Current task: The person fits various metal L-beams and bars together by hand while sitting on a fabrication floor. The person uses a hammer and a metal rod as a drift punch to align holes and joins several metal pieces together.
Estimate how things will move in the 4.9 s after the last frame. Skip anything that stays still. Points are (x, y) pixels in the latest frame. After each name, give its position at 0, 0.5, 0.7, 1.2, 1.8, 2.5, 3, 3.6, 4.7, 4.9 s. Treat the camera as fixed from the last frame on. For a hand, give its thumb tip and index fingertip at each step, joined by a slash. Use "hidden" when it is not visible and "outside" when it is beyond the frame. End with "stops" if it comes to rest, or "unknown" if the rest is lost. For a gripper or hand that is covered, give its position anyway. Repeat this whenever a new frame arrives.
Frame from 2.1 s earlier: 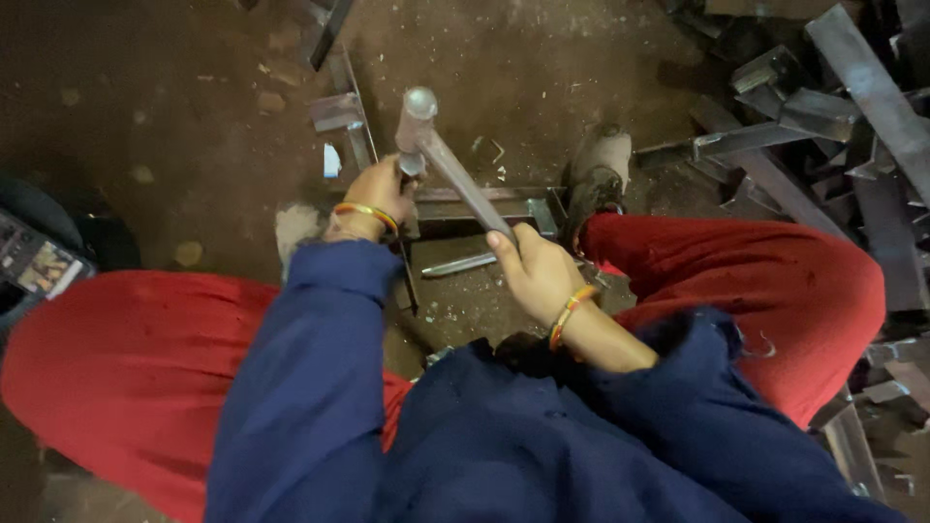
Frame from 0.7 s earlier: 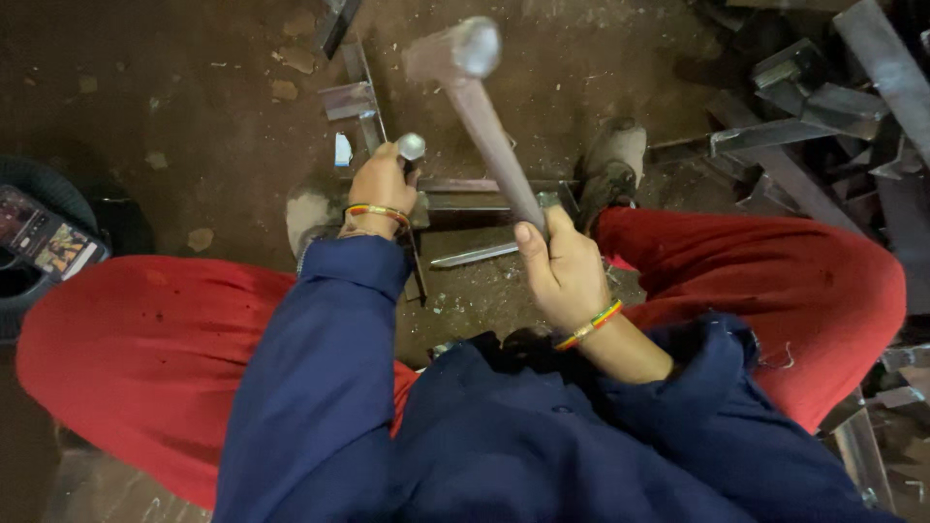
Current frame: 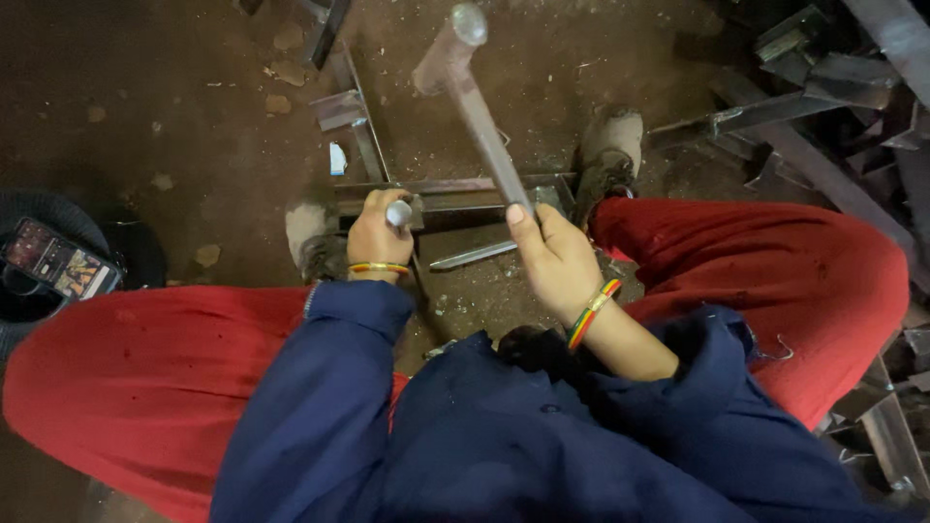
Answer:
metal hammer: (477, 116) (458, 117) (457, 112) (458, 118) (455, 115) (476, 120) (478, 120) (479, 127) (651, 136) (615, 157)
steel drift punch with mushroomed head: (398, 216) (391, 217) (359, 201) (356, 196) (436, 225) (459, 259) (470, 263) (473, 250) (488, 237) (487, 231)
left hand: (404, 220)/(407, 196) (398, 219)/(399, 199) (384, 199)/(372, 186) (379, 190)/(368, 179) (422, 229)/(434, 208) (455, 248)/(458, 242) (463, 246)/(462, 243) (462, 235)/(462, 231) (475, 230)/(477, 226) (472, 232)/(477, 223)
right hand: (516, 210)/(525, 240) (504, 215)/(517, 245) (506, 213)/(517, 245) (503, 217)/(518, 250) (497, 217)/(510, 252) (506, 217)/(511, 250) (506, 215)/(506, 246) (511, 220)/(511, 248) (603, 225)/(615, 235) (585, 239)/(592, 250)

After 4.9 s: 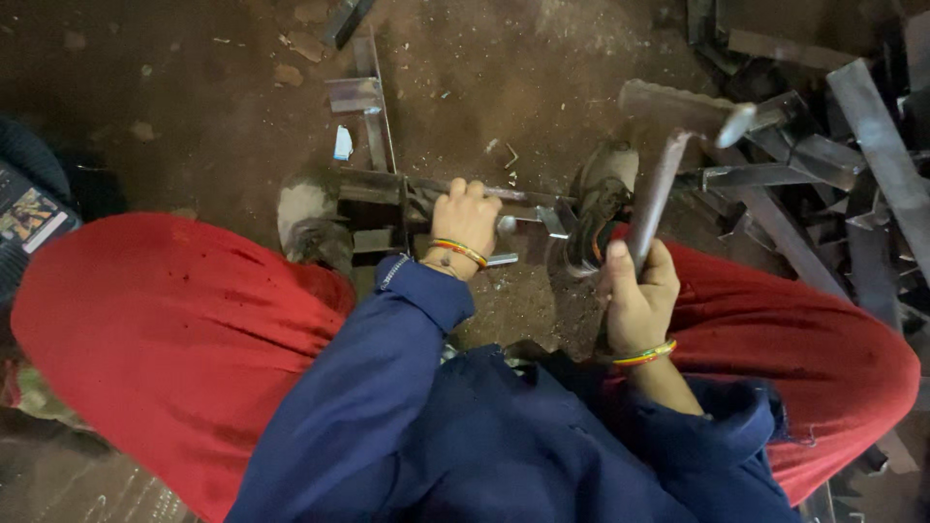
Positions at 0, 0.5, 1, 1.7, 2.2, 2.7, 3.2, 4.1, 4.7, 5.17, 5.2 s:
metal hammer: (664, 174) (660, 192) (643, 208) (593, 185) (545, 207) (560, 204) (599, 164) (572, 165) (567, 158) (508, 137) (475, 149)
steel drift punch with mushroomed head: (498, 224) (504, 198) (504, 189) (504, 194) (496, 184) (464, 200) (434, 189) (357, 162) (367, 153) (397, 158) (398, 157)
left hand: (484, 222)/(490, 214) (493, 198)/(492, 194) (497, 195)/(493, 187) (496, 199)/(495, 192) (494, 190)/(488, 177) (465, 209)/(464, 190) (442, 195)/(456, 182) (388, 154)/(367, 158) (396, 151)/(376, 152) (424, 162)/(400, 164) (424, 163)/(401, 164)
right hand: (620, 246)/(620, 257) (610, 262)/(608, 269) (591, 268)/(586, 274) (570, 247)/(569, 254) (546, 265)/(555, 273) (554, 255)/(564, 266) (573, 232)/(568, 249) (555, 225)/(555, 254) (551, 224)/(552, 248) (503, 223)/(526, 227) (491, 223)/(519, 225)

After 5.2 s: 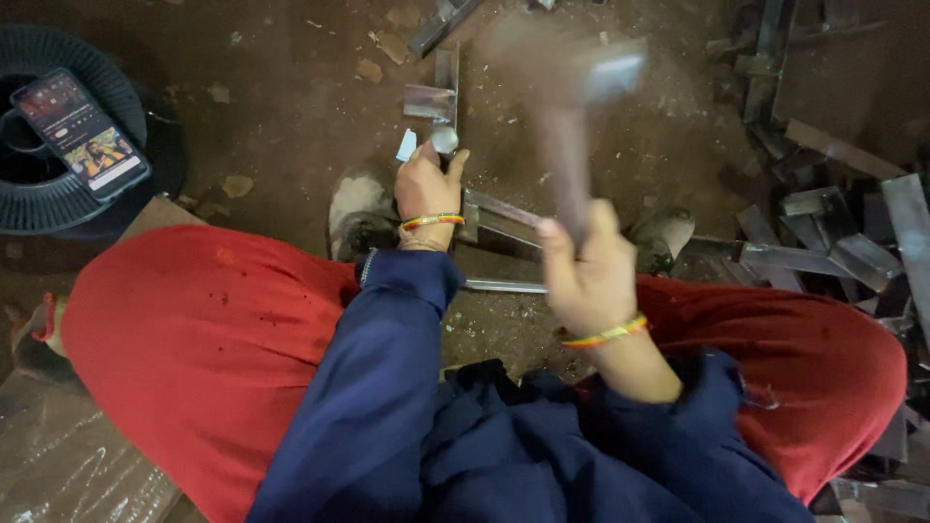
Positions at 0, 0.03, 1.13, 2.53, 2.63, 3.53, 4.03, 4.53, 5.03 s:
metal hammer: (564, 138) (528, 145) (589, 148) (589, 150) (588, 149) (611, 134) (618, 123) (604, 129) (448, 224)
steel drift punch with mushroomed head: (442, 145) (443, 144) (430, 145) (434, 147) (439, 146) (400, 138) (424, 169) (409, 165) (400, 172)
left hand: (466, 153)/(442, 152) (467, 155)/(443, 151) (458, 150)/(442, 146) (460, 149)/(447, 146) (462, 149)/(448, 147) (430, 140)/(410, 139) (447, 169)/(437, 162) (433, 163)/(424, 157) (428, 166)/(417, 158)
right hand: (542, 220)/(561, 229) (530, 218)/(554, 226) (576, 224)/(573, 244) (577, 223)/(575, 246) (575, 221)/(574, 243) (588, 216)/(585, 234) (593, 204)/(587, 229) (589, 218)/(586, 231) (484, 274)/(519, 270)

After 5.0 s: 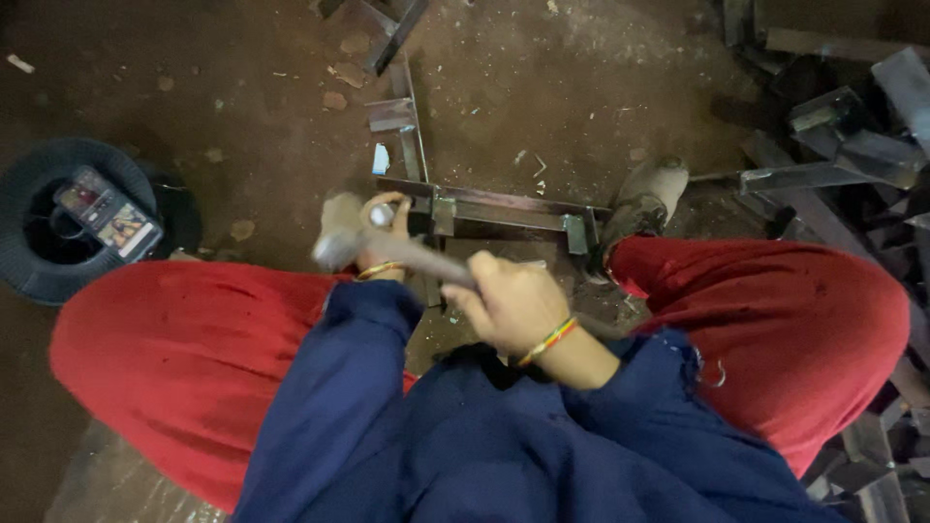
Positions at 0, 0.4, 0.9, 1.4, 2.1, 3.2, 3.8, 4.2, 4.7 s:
metal hammer: (407, 254) (361, 320) (366, 306) (386, 297) (417, 242) (418, 255) (378, 309) (414, 256) (406, 248)
right hand: (450, 293)/(485, 283) (419, 341)/(451, 318) (423, 337)/(455, 314) (443, 322)/(472, 302) (458, 287)/(489, 278) (458, 299)/(484, 279) (437, 338)/(460, 302) (456, 292)/(490, 284) (447, 288)/(480, 281)

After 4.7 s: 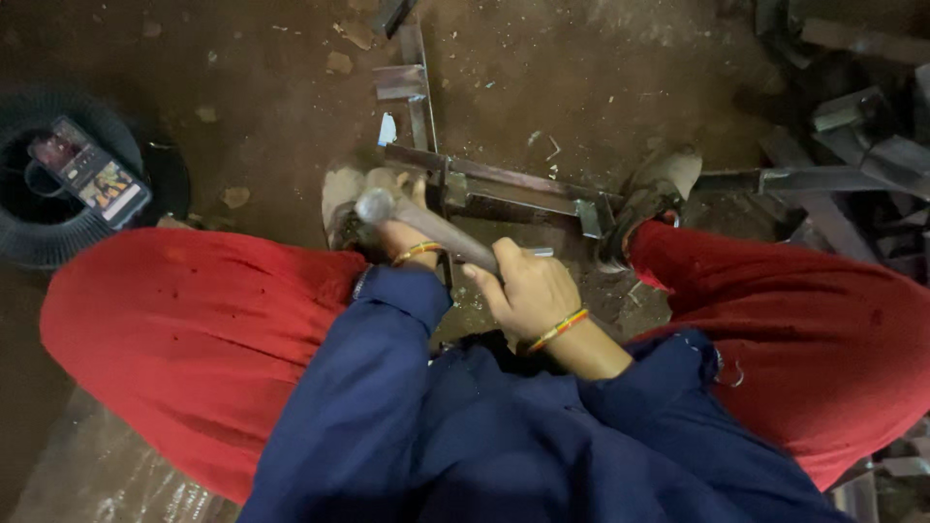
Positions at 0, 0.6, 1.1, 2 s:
metal hammer: (429, 227) (415, 256) (469, 238) (510, 195)
left hand: (407, 179)/(403, 180) (423, 171)/(421, 181) (439, 163)/(445, 166) (446, 171)/(434, 175)
right hand: (469, 272)/(503, 267) (459, 301)/(489, 286) (489, 282)/(518, 272) (539, 240)/(570, 246)

